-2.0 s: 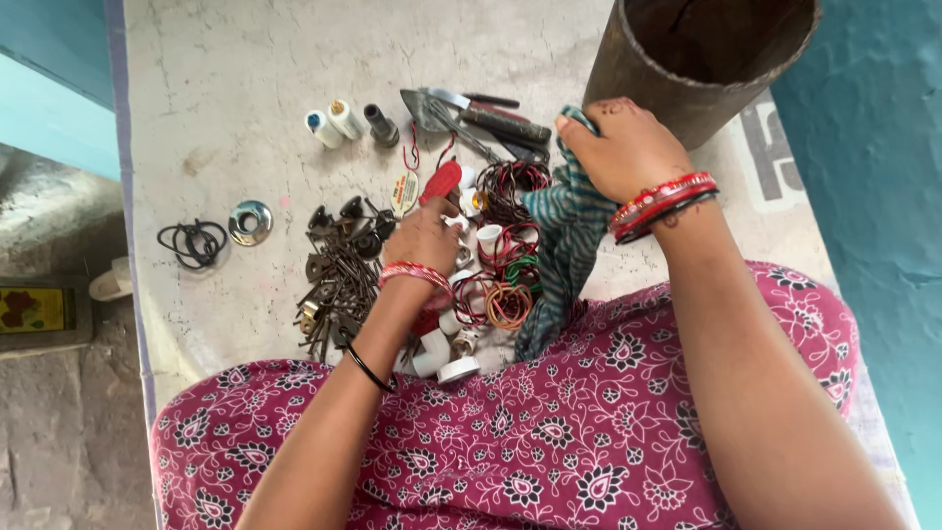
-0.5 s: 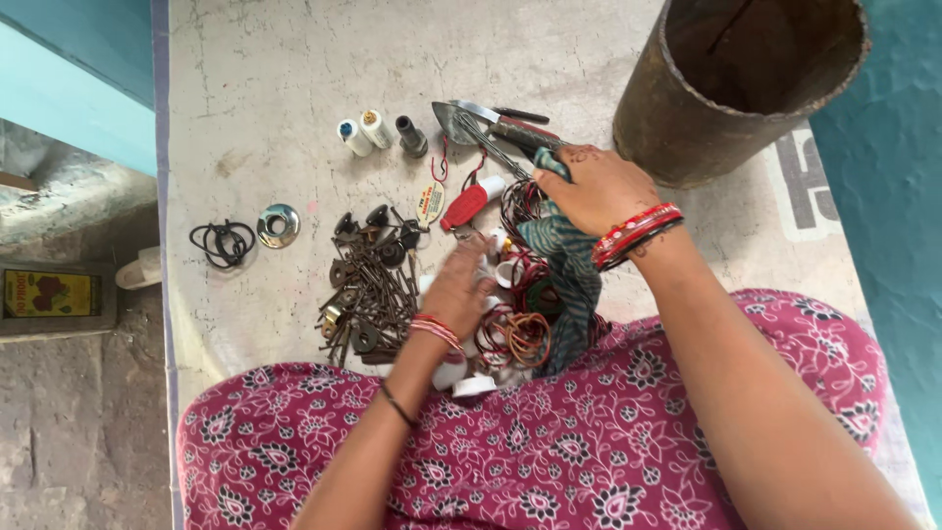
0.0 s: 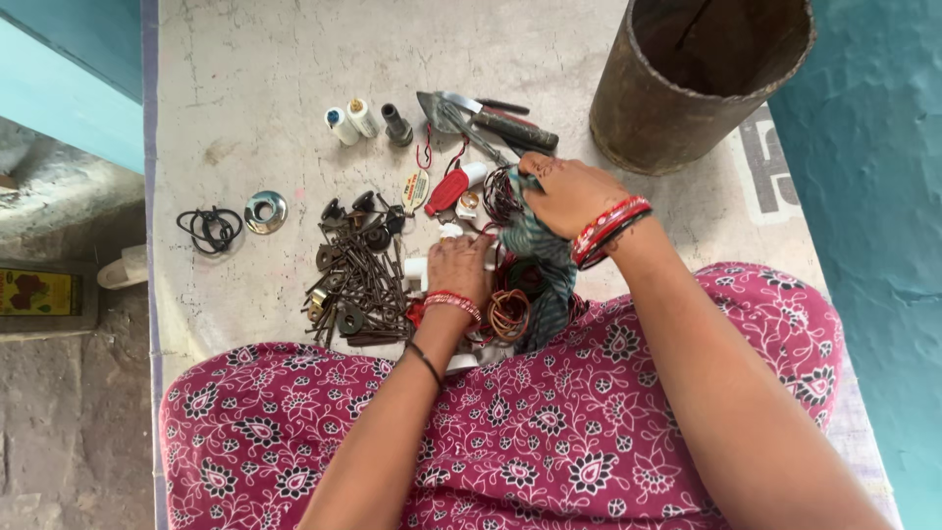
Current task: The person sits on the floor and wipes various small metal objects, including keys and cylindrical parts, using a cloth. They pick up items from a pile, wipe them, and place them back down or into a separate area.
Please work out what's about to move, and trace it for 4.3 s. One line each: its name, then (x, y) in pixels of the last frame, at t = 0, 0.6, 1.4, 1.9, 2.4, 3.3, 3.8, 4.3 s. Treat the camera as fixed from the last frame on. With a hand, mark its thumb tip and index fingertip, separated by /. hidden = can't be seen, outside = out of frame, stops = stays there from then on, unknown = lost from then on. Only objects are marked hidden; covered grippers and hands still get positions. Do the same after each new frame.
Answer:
teal striped cloth: (542, 265) (522, 254) (539, 284) (521, 232) (526, 238) (527, 238) (527, 236) (534, 249)
white plastic pipe fitting: (487, 253) (477, 201) (502, 231) (469, 243) hidden hidden (506, 171) (496, 197)
left hand: (489, 272)/(485, 233) (488, 214)/(473, 182) (507, 247)/(488, 212) (457, 225)/(465, 241) (445, 170)/(475, 172) (485, 176)/(503, 188) (470, 173)/(490, 191) (488, 200)/(462, 182)
right hand: (522, 187)/(530, 179) (489, 187)/(495, 178) (511, 270)/(498, 237) (509, 195)/(508, 173) (482, 194)/(469, 172) (506, 132)/(532, 173) (500, 145)/(521, 168) (496, 186)/(498, 177)

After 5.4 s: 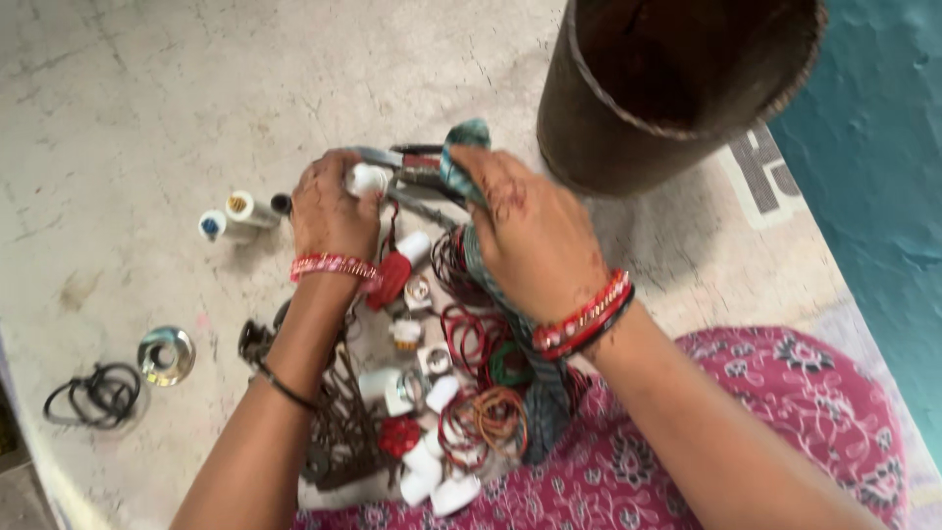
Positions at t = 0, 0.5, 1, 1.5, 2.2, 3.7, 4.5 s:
teal striped cloth: (530, 346) (463, 193) (525, 326) (528, 337) (536, 389) (444, 442) (476, 414)
white plastic pipe fitting: (368, 181) (387, 143) (365, 119) stops
white plastic pipe fitting: (414, 247) (414, 247) (414, 247) (423, 237) (390, 244) hidden (404, 402)
left hand: (374, 189)/(356, 160) (389, 155)/(376, 128) (407, 225)/(396, 206) (428, 261)/(411, 239) (360, 225)/(395, 229) (378, 363)/(411, 359) (390, 365)/(417, 354)
right hand: (477, 205)/(457, 147) (470, 220)/(441, 157) (482, 219)/(478, 205) (480, 241)/(477, 224) (410, 254)/(409, 234) (372, 368)/(369, 337) (412, 308)/(406, 321)

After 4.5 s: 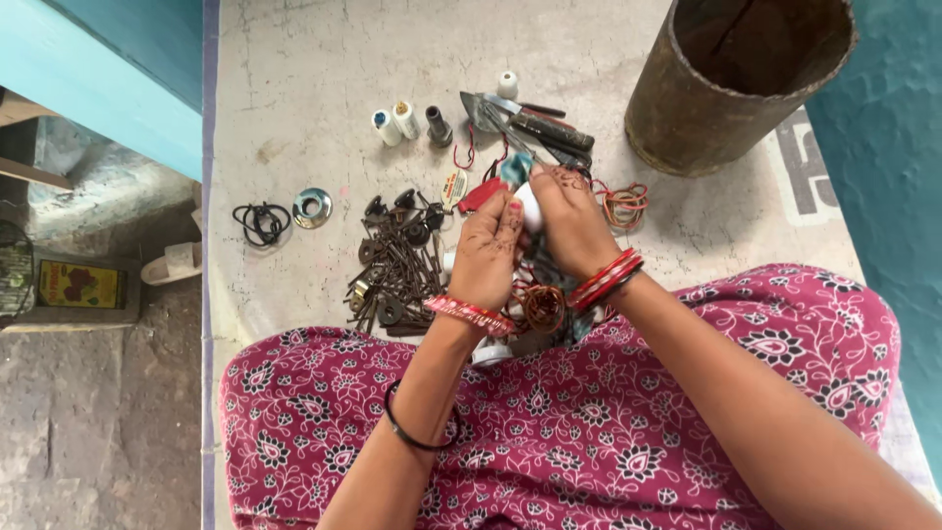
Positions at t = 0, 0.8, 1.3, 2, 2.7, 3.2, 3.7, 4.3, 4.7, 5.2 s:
teal striped cloth: (552, 272) (509, 233) (548, 273) (555, 233) (541, 289) (543, 277) (557, 272) (534, 230) (547, 231) (543, 260)
white plastic pipe fitting: (527, 208) (462, 208) (481, 219) (467, 226) (496, 216) (517, 210) (516, 216) (503, 234) (470, 223) (480, 214)
left hand: (513, 201)/(526, 212) (466, 211)/(473, 206) (505, 225)/(479, 202) (454, 212)/(474, 228) (496, 205)/(515, 220) (511, 214)/(526, 221) (497, 213)/(521, 225) (509, 239)/(500, 220) (471, 227)/(469, 206) (467, 209)/(478, 198)
right hand: (538, 170)/(523, 192) (493, 219)/(482, 202) (512, 216)/(488, 217) (547, 144)/(530, 164) (515, 200)/(523, 204) (531, 189)/(529, 219) (525, 191)/(516, 206) (531, 180)/(517, 181) (546, 170)/(547, 157) (506, 221)/(500, 205)

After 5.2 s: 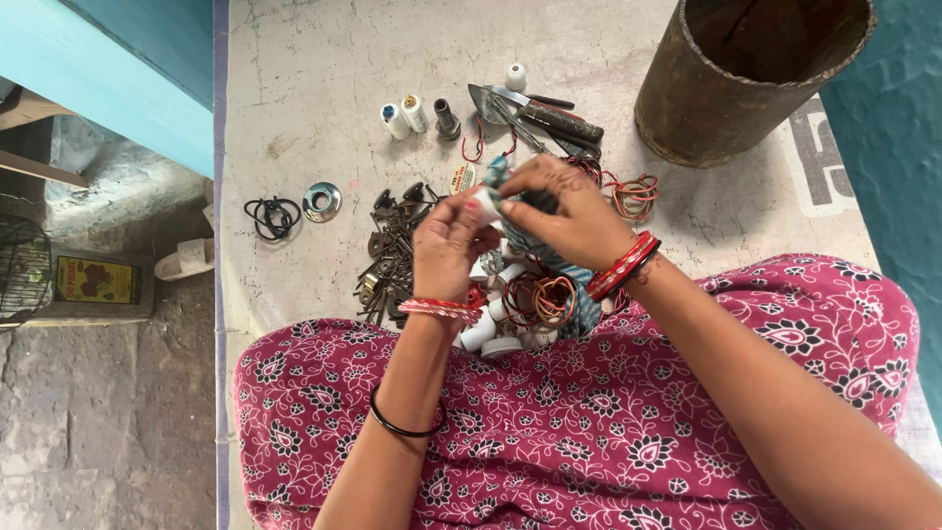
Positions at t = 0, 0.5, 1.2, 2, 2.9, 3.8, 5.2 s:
teal striped cloth: (548, 253) (556, 269) (554, 239) (552, 262) (562, 258) (568, 247) (568, 263)
white plastic pipe fitting: (484, 206) (488, 205) (496, 224) (509, 191) (449, 188) (449, 156) (437, 155)
white plastic pipe fitting: (511, 272) (511, 272) (511, 272) (511, 272) (511, 272) (511, 272) (491, 232)
left hand: (471, 203)/(482, 192) (490, 201)/(495, 187) (500, 217)/(495, 193) (520, 209)/(526, 205) (454, 201)/(442, 200) (451, 175)/(435, 145) (478, 216)/(484, 227)
right hand: (510, 214)/(504, 198) (506, 249)/(492, 211) (519, 216)/(552, 199) (527, 162)/(532, 188) (512, 206)/(516, 184) (520, 198)/(522, 177) (525, 213)/(534, 192)

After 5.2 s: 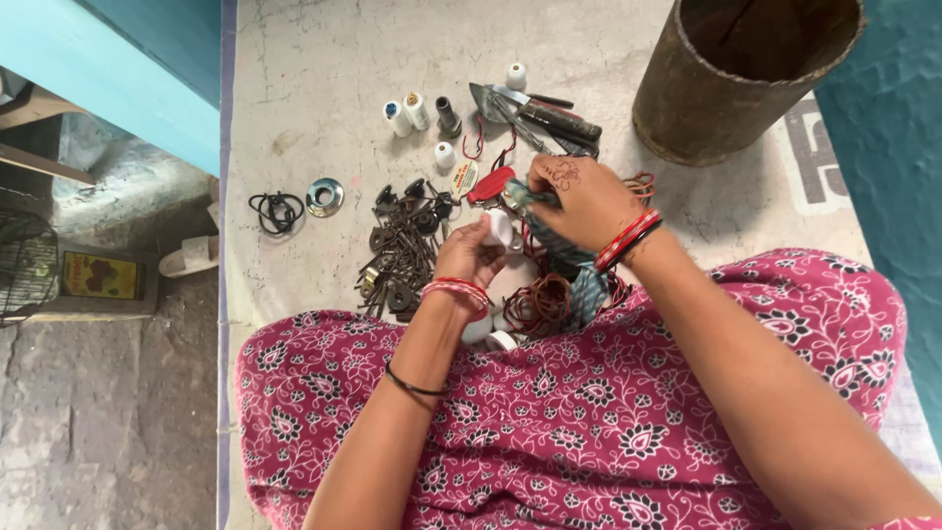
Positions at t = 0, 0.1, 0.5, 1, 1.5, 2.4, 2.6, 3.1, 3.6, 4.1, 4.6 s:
teal striped cloth: (571, 258) (565, 267) (534, 260) (552, 252) (570, 251) (566, 205) (574, 200) (564, 256) (574, 236) stops
white plastic pipe fitting: (496, 228) (504, 222) (490, 208) (501, 186) (552, 206) (457, 201) (483, 195) (515, 188) (554, 180) (543, 176) (511, 199)
left hand: (484, 213)/(490, 224) (481, 210)/(495, 218) (472, 189)/(476, 194) (501, 191)/(503, 192) (542, 198)/(540, 190) (451, 190)/(461, 207) (468, 185)/(493, 196) (520, 175)/(536, 182) (551, 187)/(562, 197) (556, 198)/(546, 197) (528, 206)/(513, 194)
right hand: (530, 208)/(539, 188) (514, 209)/(522, 189) (508, 254)/(494, 208) (512, 179)/(485, 176) (534, 167)/(538, 181) (566, 151)/(569, 162) (563, 141)/(560, 136) (537, 155)/(539, 144) (558, 139)/(546, 169) (560, 139)/(571, 177) (543, 145)/(557, 159)

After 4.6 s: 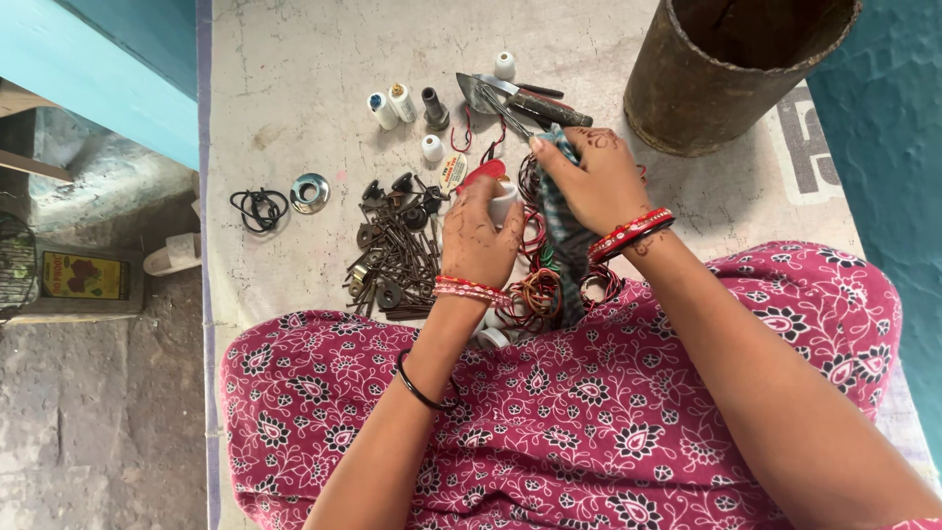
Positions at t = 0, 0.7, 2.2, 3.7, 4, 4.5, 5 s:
teal striped cloth: (564, 228) (535, 256) (554, 234) (554, 247) (556, 231) (543, 234) (543, 232)
white plastic pipe fitting: (502, 199) hidden (524, 176) (509, 211) (481, 208) (419, 178) (416, 164)
left hand: (519, 204)/(503, 192) (496, 194)/(508, 209) (531, 195)/(532, 185) (513, 219)/(517, 197) (493, 215)/(466, 199) (427, 187)/(405, 164) (425, 171)/(405, 149)
right hand: (533, 142)/(547, 156) (503, 224)/(502, 234) (554, 164)/(542, 175) (514, 217)/(511, 233) (516, 194)/(524, 190) (506, 202)/(520, 167) (506, 202)/(519, 171)

